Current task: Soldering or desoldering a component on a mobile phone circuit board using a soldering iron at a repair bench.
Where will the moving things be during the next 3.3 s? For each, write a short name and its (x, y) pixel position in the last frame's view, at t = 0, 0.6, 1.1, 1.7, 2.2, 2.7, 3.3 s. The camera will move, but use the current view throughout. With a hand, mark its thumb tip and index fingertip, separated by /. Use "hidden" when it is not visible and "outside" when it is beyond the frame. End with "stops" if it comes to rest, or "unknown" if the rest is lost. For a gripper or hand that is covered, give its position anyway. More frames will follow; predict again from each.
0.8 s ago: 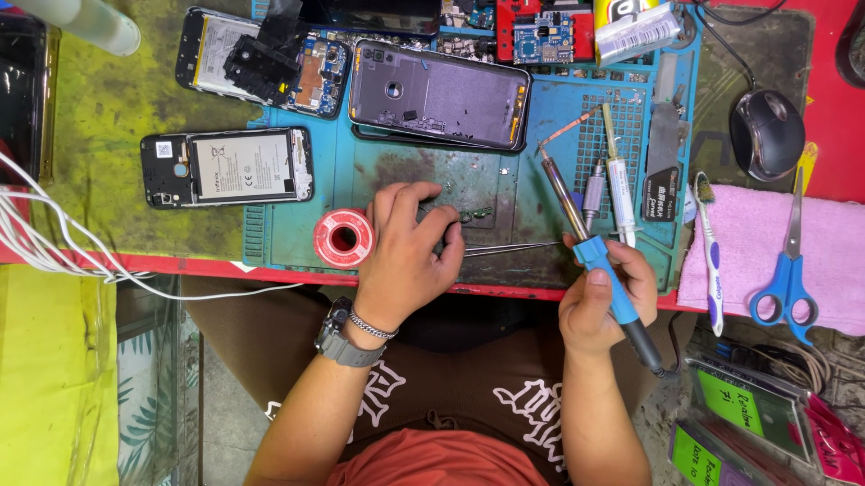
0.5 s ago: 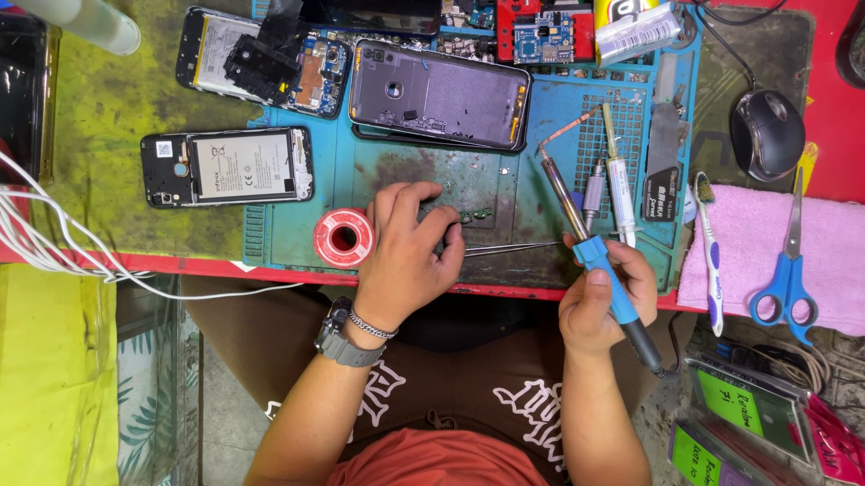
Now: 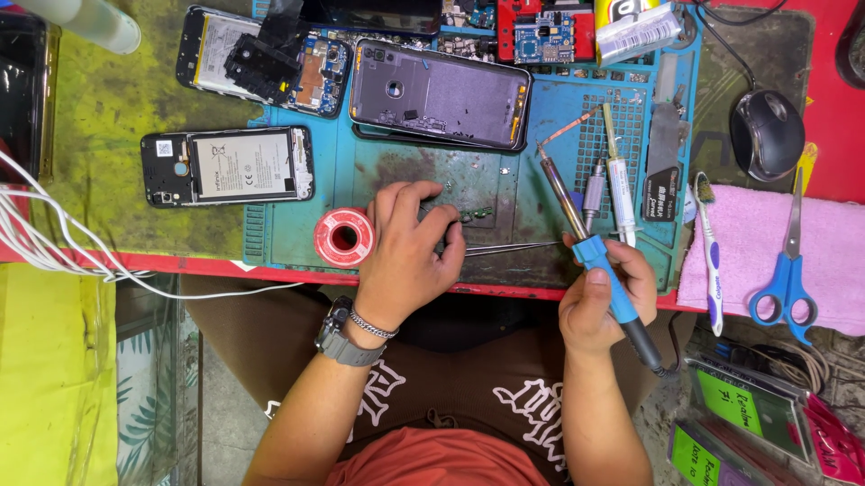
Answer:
left hand: (451, 224)/(453, 217) (449, 215)/(456, 206) stops

